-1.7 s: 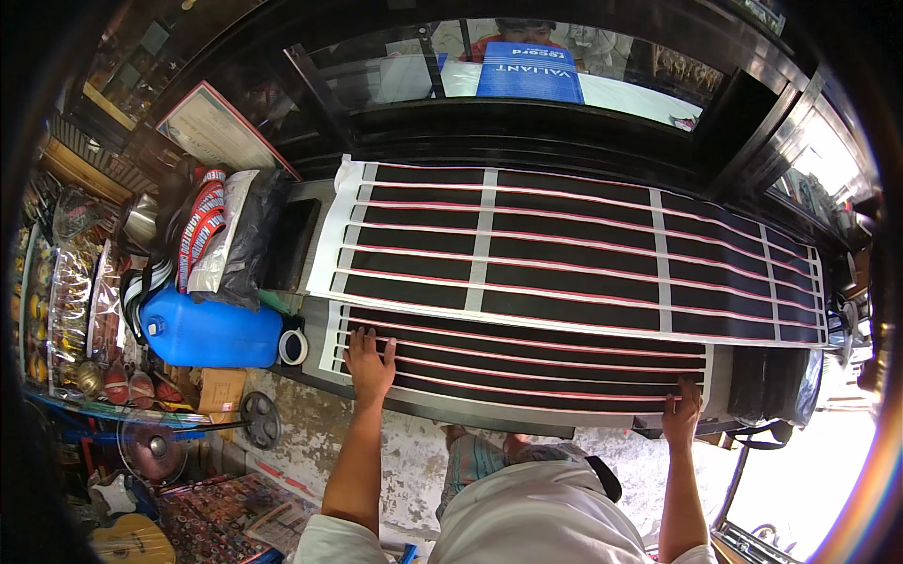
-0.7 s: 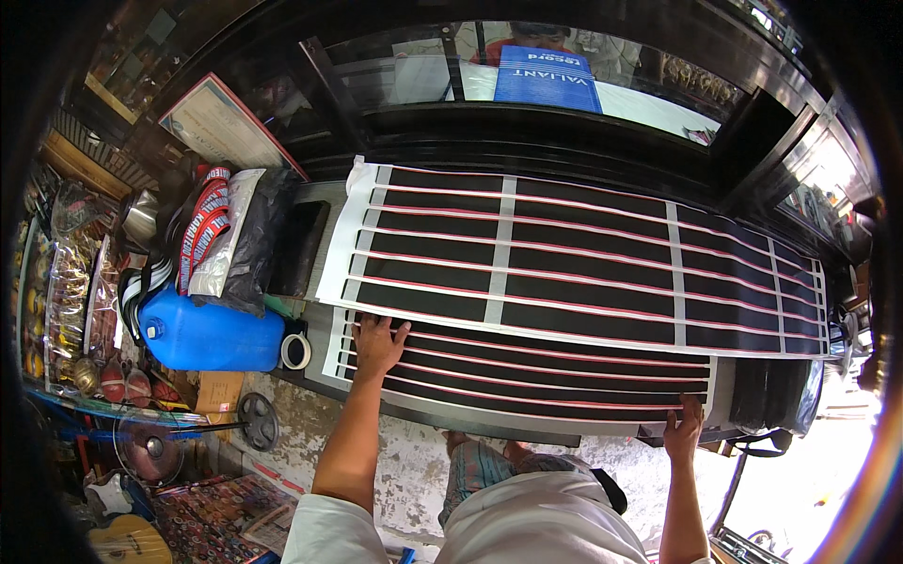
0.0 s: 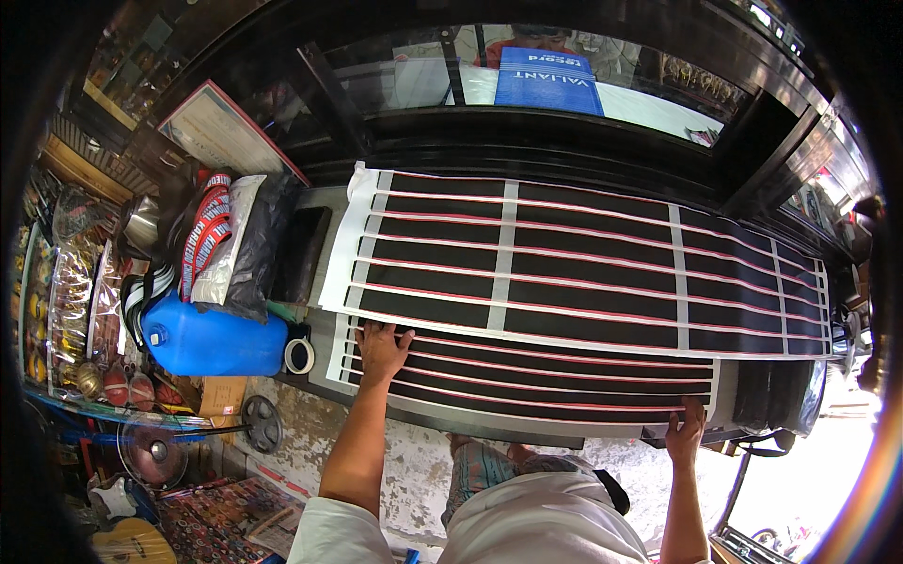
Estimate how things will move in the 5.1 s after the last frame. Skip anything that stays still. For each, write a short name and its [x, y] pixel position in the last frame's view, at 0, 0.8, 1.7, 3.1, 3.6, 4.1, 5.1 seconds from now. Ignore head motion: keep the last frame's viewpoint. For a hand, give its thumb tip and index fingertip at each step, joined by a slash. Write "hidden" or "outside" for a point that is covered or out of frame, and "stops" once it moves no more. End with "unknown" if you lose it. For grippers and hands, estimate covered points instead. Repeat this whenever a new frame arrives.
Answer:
roll of masking tape: [299, 357] [299, 357] [299, 357] [299, 357] [305, 355] [317, 392] [363, 441]
left hand: [412, 333]/[394, 316] [379, 357]/[360, 340] [363, 325]/[365, 314] [361, 333]/[362, 319] [312, 378]/[309, 368] [319, 421]/[320, 407] [357, 462]/[362, 448]
right hand: [678, 417]/[686, 399] [652, 405]/[659, 388] [399, 325]/[399, 310] [412, 414]/[409, 395] [440, 424]/[439, 405] [365, 399]/[370, 384] [398, 424]/[400, 421]

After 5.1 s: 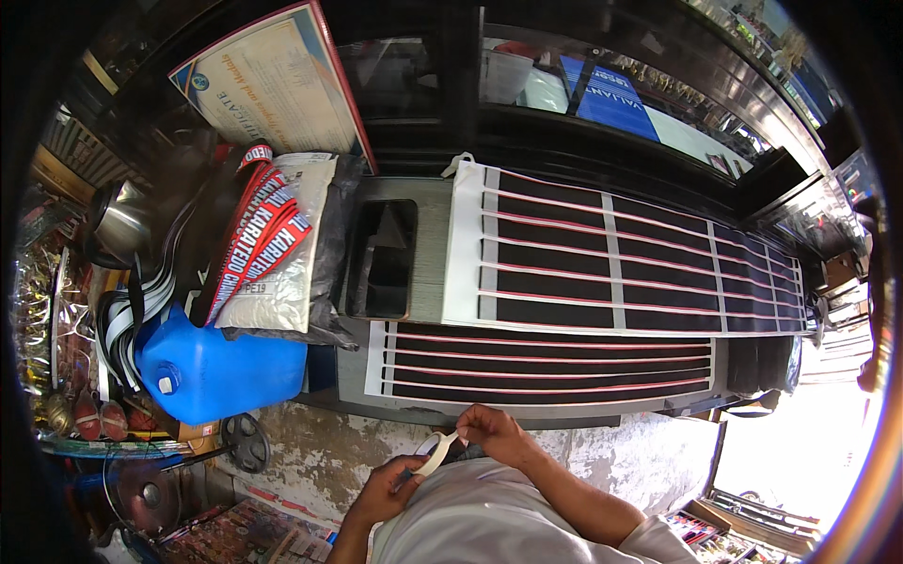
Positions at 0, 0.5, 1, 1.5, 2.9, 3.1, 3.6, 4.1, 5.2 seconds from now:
roll of masking tape: [435, 457] [486, 474] [521, 425] [527, 408] [511, 442] [505, 422] [495, 442] stops
left hand: [424, 480]/[426, 464] [480, 492]/[474, 482] [523, 443]/[515, 429] [533, 417]/[524, 404] [507, 448]/[505, 458] [502, 427]/[504, 434] [498, 452]/[497, 456] [501, 448]/[500, 451] [495, 454]/[493, 455]
right hand: [458, 432]/[458, 429] [502, 437]/[501, 435] [528, 379]/[520, 352] [523, 362]/[518, 327] [509, 317]/[503, 307] [501, 309]/[497, 300] [513, 342]/[498, 331] [514, 338]/[501, 326] [500, 336]/[497, 322]

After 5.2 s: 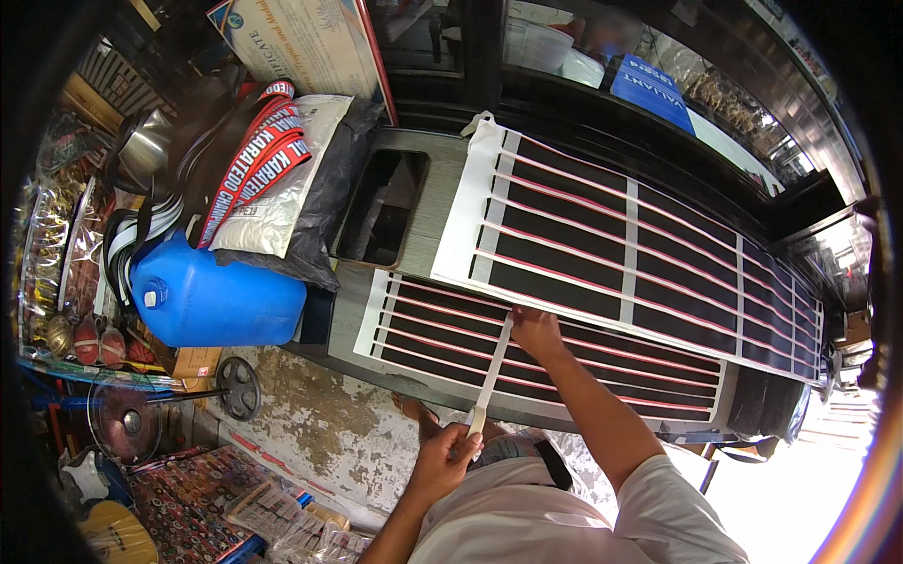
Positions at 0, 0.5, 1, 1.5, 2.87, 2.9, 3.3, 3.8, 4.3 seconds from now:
roll of masking tape: [477, 422] [486, 394] [481, 391] [472, 398] hidden hidden hidden hidden [470, 345]
left hand: [478, 437]/[475, 439] [493, 407]/[488, 403] [484, 407]/[484, 404] [478, 388]/[468, 411] [470, 391]/[456, 411] [470, 390]/[456, 411] [479, 384]/[470, 422] [484, 359]/[481, 404] [463, 306]/[464, 350]
right hand: [513, 319]/[513, 304] [498, 280]/[508, 254] [506, 281]/[507, 265] [512, 269]/[515, 253] [513, 268]/[520, 247] [513, 267]/[520, 246] [514, 265]/[521, 243] [512, 265]/[520, 241] [516, 303]/[516, 277]

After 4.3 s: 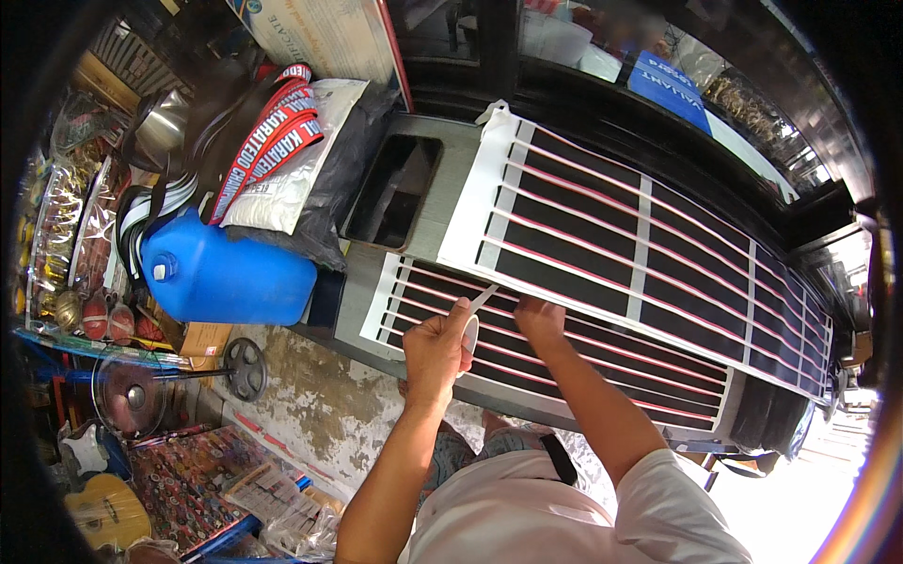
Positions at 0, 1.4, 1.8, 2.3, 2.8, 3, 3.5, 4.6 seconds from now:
roll of masking tape: [468, 336] [481, 342] [476, 372] [470, 407] [457, 428] [451, 413] [450, 407] [456, 407]
left hand: [463, 296]/[462, 341] [485, 306]/[477, 351] [492, 336]/[477, 381] [481, 394]/[465, 432] [465, 420]/[457, 443] [459, 407]/[456, 426] [457, 406]/[456, 422] [458, 397]/[453, 427]
right hand: [519, 297]/[520, 272] [514, 293]/[516, 277] [518, 247]/[513, 245] [537, 266]/[525, 269] [517, 269]/[528, 249] [507, 264]/[515, 245] [508, 270]/[514, 256] [505, 257]/[513, 249]

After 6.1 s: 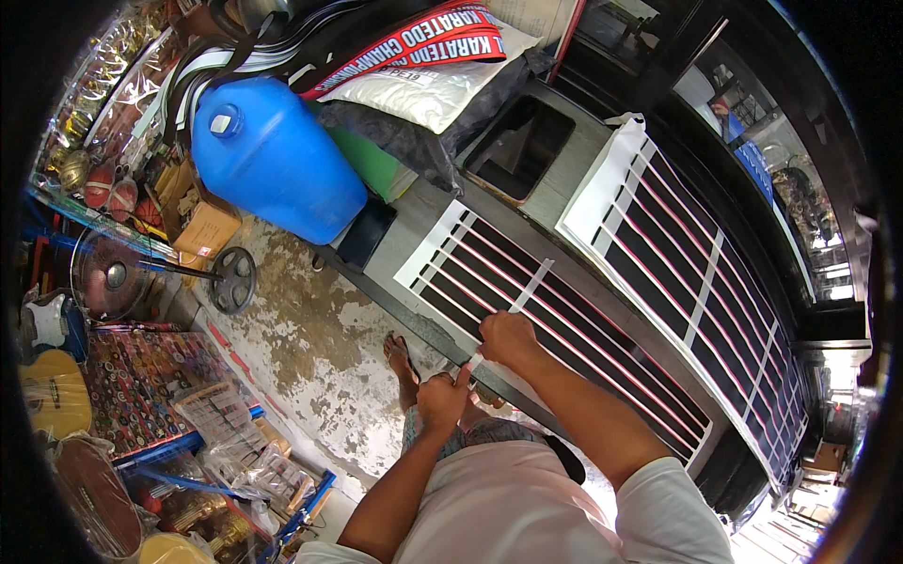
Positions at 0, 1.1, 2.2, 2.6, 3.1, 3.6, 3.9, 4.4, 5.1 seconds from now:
roll of masking tape: [463, 376] hidden [365, 253] stops
left hand: [471, 367]/[451, 388] [395, 395]/[376, 374] [412, 314]/[422, 299] [414, 299]/[425, 289] [423, 308]/[439, 299] [450, 330]/[467, 322] [465, 343]/[481, 333] [472, 343]/[487, 338] [472, 338]/[481, 326]
right hand: [483, 351]/[489, 333] [498, 417]/[515, 408] [494, 406]/[496, 402] [492, 375]/[496, 366] [503, 379]/[506, 366] [506, 384]/[509, 372] [504, 375]/[507, 361] [497, 359]/[500, 346] [496, 351]/[495, 342]

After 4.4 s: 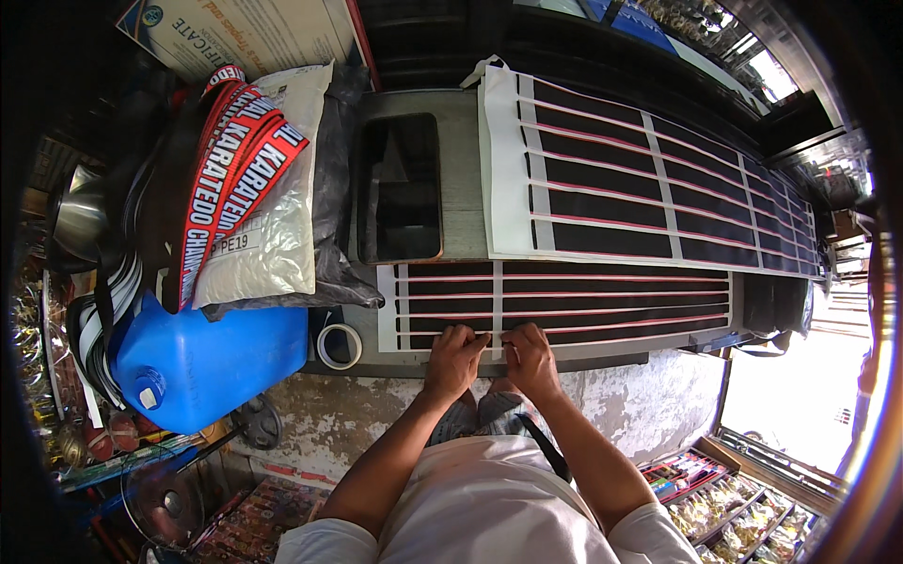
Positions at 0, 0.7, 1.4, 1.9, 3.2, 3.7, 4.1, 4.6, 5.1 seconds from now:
paper sheet with black straps and red stripes: [571, 305] [571, 305] [571, 305] [571, 305] [571, 305] [571, 305] [588, 309] stops
left hand: [482, 349]/[491, 337] [479, 346]/[479, 331] [474, 346]/[477, 331] [472, 347]/[477, 332] [417, 347]/[416, 325] [407, 348]/[396, 323] [401, 337]/[386, 314] [403, 334]/[379, 319] [399, 339]/[369, 320]
right hand: [511, 347]/[506, 336] [507, 341]/[500, 335] [499, 346]/[500, 336] [497, 348]/[500, 335] [548, 357]/[550, 341] [637, 362]/[642, 355] [720, 317]/[732, 311] [709, 305]/[715, 305] [710, 310]/[708, 309]

